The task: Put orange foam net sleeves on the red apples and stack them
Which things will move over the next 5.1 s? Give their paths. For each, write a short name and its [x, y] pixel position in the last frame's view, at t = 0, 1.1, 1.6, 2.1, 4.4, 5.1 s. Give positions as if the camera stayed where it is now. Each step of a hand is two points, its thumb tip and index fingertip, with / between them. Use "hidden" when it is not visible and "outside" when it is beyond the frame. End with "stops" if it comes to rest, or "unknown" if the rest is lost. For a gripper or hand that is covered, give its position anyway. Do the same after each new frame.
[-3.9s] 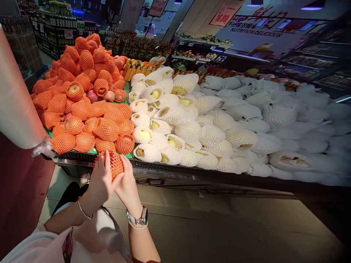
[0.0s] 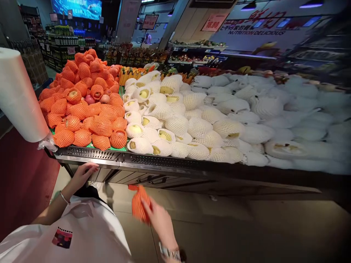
orange foam net sleeve: [140, 205] [98, 164] [105, 171] [101, 174] [136, 179] hidden
pale red apple: [105, 99] [105, 99] [105, 99] [105, 99] [105, 99] [107, 87]
left hand: [96, 167]/[99, 169] [99, 155]/[94, 153] [98, 154]/[97, 159] [106, 155]/[104, 159] [109, 98]/[110, 92] [110, 86]/[105, 83]
right hand: [139, 189]/[140, 195] [104, 157]/[103, 155] [114, 155]/[113, 159] [99, 161]/[93, 159] [135, 174]/[129, 168] unknown

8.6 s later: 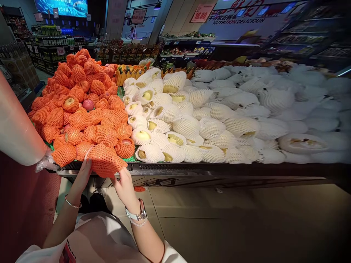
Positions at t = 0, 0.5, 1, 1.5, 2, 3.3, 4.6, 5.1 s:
orange foam net sleeve: [105, 161] [106, 164] [109, 173] [105, 165] [109, 159] [112, 103] stops
pale red apple: [102, 164] [105, 165] [107, 174] [104, 166] [106, 159] [112, 103] stops
left hand: [90, 157]/[94, 151] [96, 160]/[97, 170] [102, 174]/[105, 157] [106, 171]/[95, 155] [93, 162]/[89, 145] [89, 159]/[91, 155] [130, 187]/[125, 179] [113, 179]/[112, 174]
right hand: [111, 171]/[107, 165] [105, 173]/[106, 157] [104, 180]/[108, 165] [108, 187]/[116, 161] [104, 168]/[112, 146] unknown

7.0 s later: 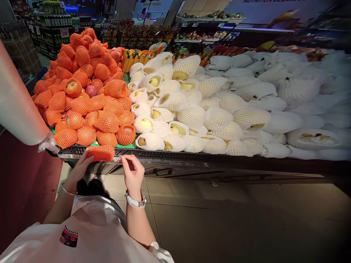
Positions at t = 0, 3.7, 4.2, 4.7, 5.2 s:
orange foam net sleeve: [101, 153] hidden hidden [104, 113] [101, 114]
dark red apple: [91, 91] [101, 89] [100, 97] [100, 109] [100, 111]
left hand: [94, 156]/[95, 148] [91, 80]/[103, 91] [95, 93]/[97, 100] [94, 108]/[94, 110] [91, 105]/[92, 107]

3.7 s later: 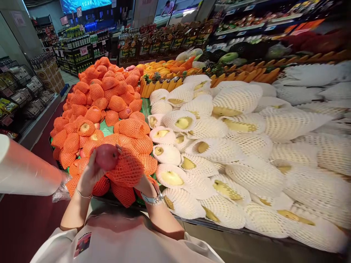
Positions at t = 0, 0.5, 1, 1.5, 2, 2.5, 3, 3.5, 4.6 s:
orange foam net sleeve: hidden hidden [113, 177] [109, 174] [105, 170] [106, 171] [112, 177] [110, 178] [101, 166]
dark red apple: [107, 157] [107, 165] [107, 175] [108, 174] [104, 170] [105, 171] [111, 177] [110, 178] [100, 166]
left hand: [97, 146]/[113, 147] [100, 161]/[106, 156] [101, 170]/[103, 164] [98, 167]/[100, 163] unknown

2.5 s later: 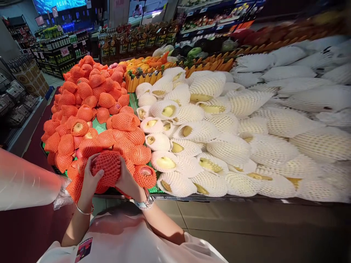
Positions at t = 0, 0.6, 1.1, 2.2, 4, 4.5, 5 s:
orange foam net sleeve: [106, 168] [114, 173] [112, 175] [101, 164] hidden hidden hidden
dark red apple: [105, 168] [113, 173] [111, 175] [100, 164] hidden hidden hidden
right hand: [108, 175]/[111, 155] [112, 183]/[114, 162] [110, 185]/[113, 163] [115, 180]/[111, 154] unknown

